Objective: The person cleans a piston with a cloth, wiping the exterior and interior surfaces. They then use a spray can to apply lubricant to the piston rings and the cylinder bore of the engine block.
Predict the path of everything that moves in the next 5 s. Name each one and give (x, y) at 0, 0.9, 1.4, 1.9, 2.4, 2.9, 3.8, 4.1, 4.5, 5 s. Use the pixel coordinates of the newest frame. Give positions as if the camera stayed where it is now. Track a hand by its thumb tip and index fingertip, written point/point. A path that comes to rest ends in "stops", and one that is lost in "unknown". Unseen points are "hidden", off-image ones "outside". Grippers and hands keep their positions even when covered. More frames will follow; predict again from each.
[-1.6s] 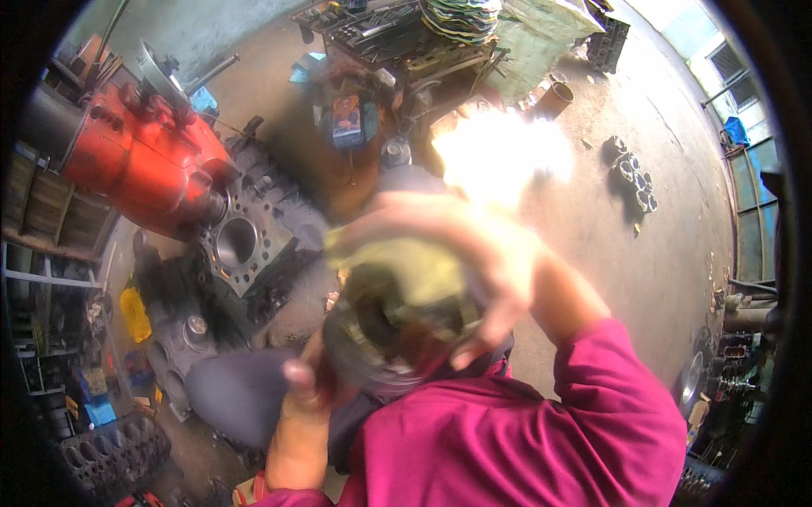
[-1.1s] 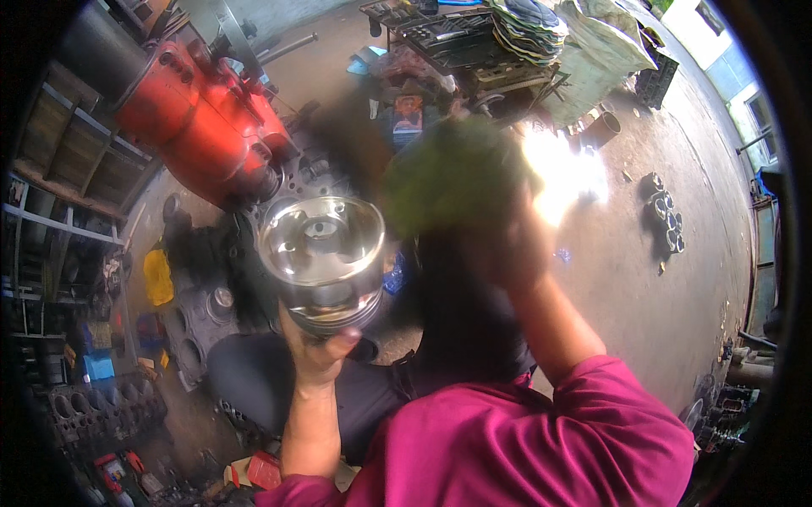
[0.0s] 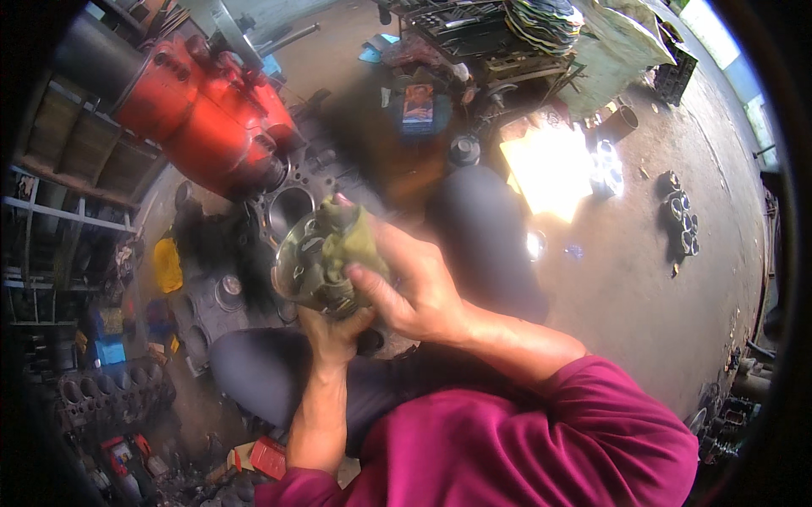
shiny metal piston: (313, 269) (343, 294) (336, 281) (304, 263) (343, 251) (314, 272) (333, 308) (355, 308) (363, 306) (332, 304)
yellow-green cloth: (349, 247) (369, 235) (378, 207) (372, 215) (411, 206) (384, 218) (326, 256) (345, 270) (356, 225) (346, 300)
left hand: (381, 304)/(330, 241) (353, 339)/(354, 268) (313, 333)/(337, 273) (302, 290)/(315, 240) (372, 307)/(320, 250) (356, 310)/(274, 257) (367, 299)/(327, 260) (377, 321)/(332, 275) (375, 332)/(330, 281) (368, 311)/(318, 273)
right hand: (346, 276)/(345, 221) (372, 255)/(351, 212) (376, 230)/(360, 219) (364, 217)/(372, 164) (398, 225)/(366, 192) (379, 223)/(337, 241) (312, 300)/(315, 223) (337, 251)/(346, 237) (353, 210)/(361, 211) (359, 322)/(333, 281)

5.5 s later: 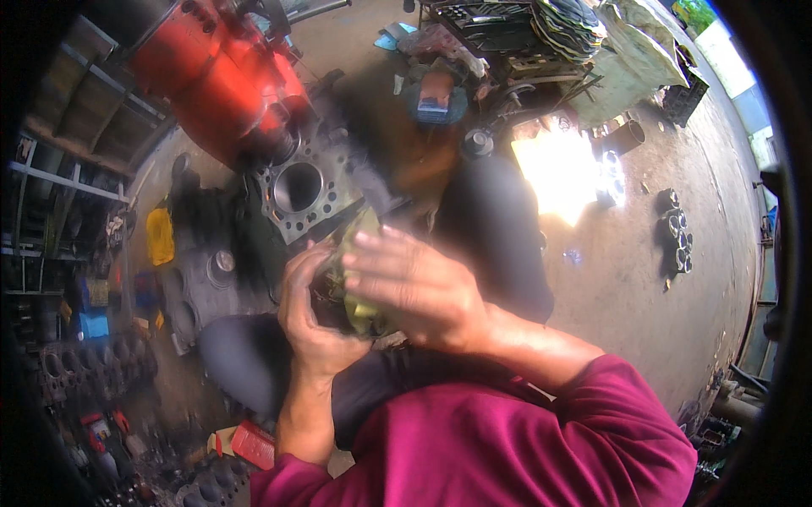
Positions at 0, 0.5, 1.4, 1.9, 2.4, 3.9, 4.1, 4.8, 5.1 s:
shiny metal piston: (337, 294) (368, 281) (366, 299) (370, 306) (363, 299) (355, 264) (363, 260) (374, 311) (382, 344)
yellow-green cloth: (362, 273) (408, 256) (390, 259) (381, 251) (378, 243) (587, 133) (547, 150) stops
left hand: (374, 302)/(328, 255) (381, 318)/(338, 253) (380, 314)/(351, 258) (399, 309)/(362, 259) (386, 309)/(352, 263) (375, 305)/(325, 235) (356, 291)/(334, 220) (346, 384)/(351, 236) (322, 382)/(369, 269)
right hand: (383, 310)/(346, 278) (403, 242)/(391, 223) (387, 258)/(378, 220) (367, 283)/(394, 210) (378, 250)/(372, 218) (578, 121)/(593, 113) (556, 132)/(559, 106) (436, 300)/(406, 272) (464, 351)/(420, 314)

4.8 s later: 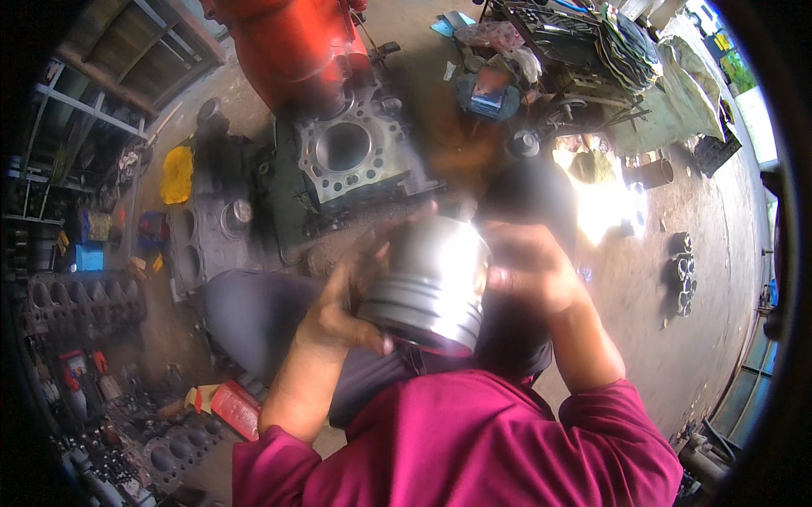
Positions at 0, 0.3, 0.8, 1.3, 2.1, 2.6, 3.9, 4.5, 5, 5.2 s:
shiny metal piston: (428, 285) (438, 321) (444, 348) (430, 364) (406, 193) (336, 138) stops
left hand: (386, 359)/(411, 203) (367, 354)/(434, 239) (322, 351)/(460, 262) (319, 352)/(457, 254) (251, 293)/(282, 289) (246, 309)/(273, 299) (206, 168)/(208, 151) (249, 167)/(244, 148) (268, 177)/(258, 159) (267, 185)/(257, 164)
right hand: (488, 285)/(461, 252) (508, 341)/(470, 297) (525, 369)/(475, 326) (519, 382)/(474, 355) (437, 232)/(424, 222) (360, 164)/(363, 159) (587, 90)/(588, 89) (550, 114)/(565, 117) (563, 132)/(574, 132) (602, 138)/(605, 138)

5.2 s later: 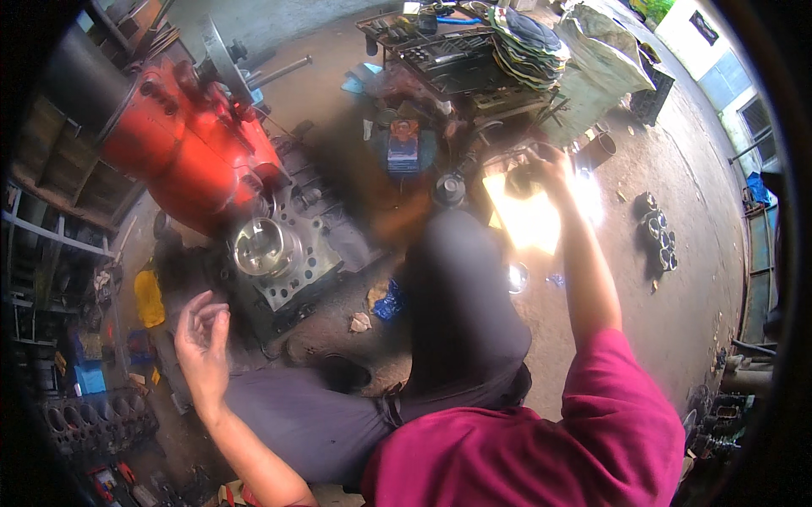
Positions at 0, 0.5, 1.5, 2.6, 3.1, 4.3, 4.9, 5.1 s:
C-frame outside micrometer: hidden hidden hidden (484, 140) (521, 165) (345, 365) (371, 348) (374, 347)
left hand: (221, 313)/(208, 294) (231, 313)/(217, 291) (245, 316)/(228, 292) (245, 317)/(229, 295) (246, 318)/(228, 295) (396, 463)/(363, 433) (374, 453)/(368, 433) (380, 453)/(369, 432)
right hand: (526, 150)/(530, 148) (575, 180)/(573, 158) (507, 183)/(516, 187) (468, 155)/(480, 148) (523, 170)/(524, 165) (330, 331)/(309, 333) (345, 322)/(337, 322) (349, 322)/(338, 319)

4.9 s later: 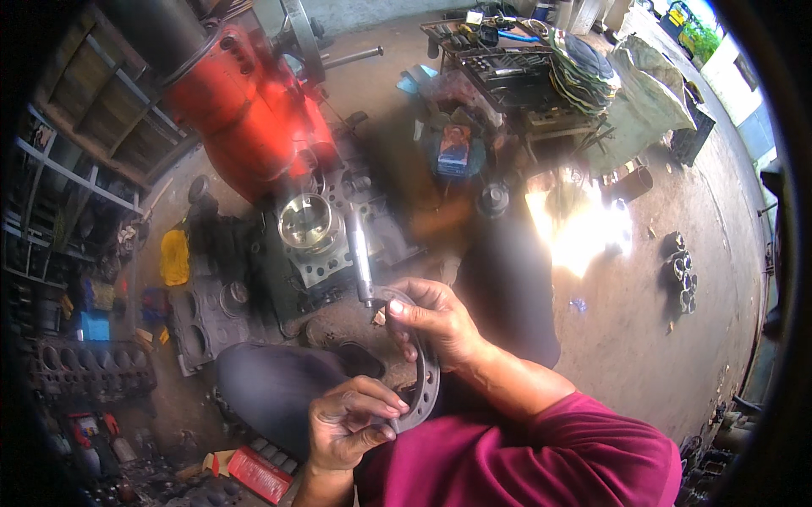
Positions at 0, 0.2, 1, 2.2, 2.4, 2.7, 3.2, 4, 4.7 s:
shiny metal piston: (308, 224) (308, 224) (308, 224) (308, 224) (308, 224) (313, 219) (320, 223) (317, 239) (324, 234)
C-frame outside micrometer: (409, 332) (412, 332) (401, 332) (387, 290) (355, 261) (349, 243) (350, 242) (350, 249) (355, 247)
left hand: (393, 438)/(390, 417) (398, 438)/(391, 416) (351, 330)/(343, 325) (235, 193)/(219, 196) (281, 203)/(260, 182) (319, 238)/(300, 185) (319, 248)/(307, 197) (311, 222)/(288, 195) (322, 254)/(310, 210)
right hand: (388, 303)/(377, 303) (392, 303)/(379, 301) (379, 320)/(369, 315) (392, 242)/(383, 252) (368, 227)/(362, 237) (363, 218)/(358, 228) (357, 217)/(353, 222) (357, 221)/(371, 204) (357, 219)/(376, 199)

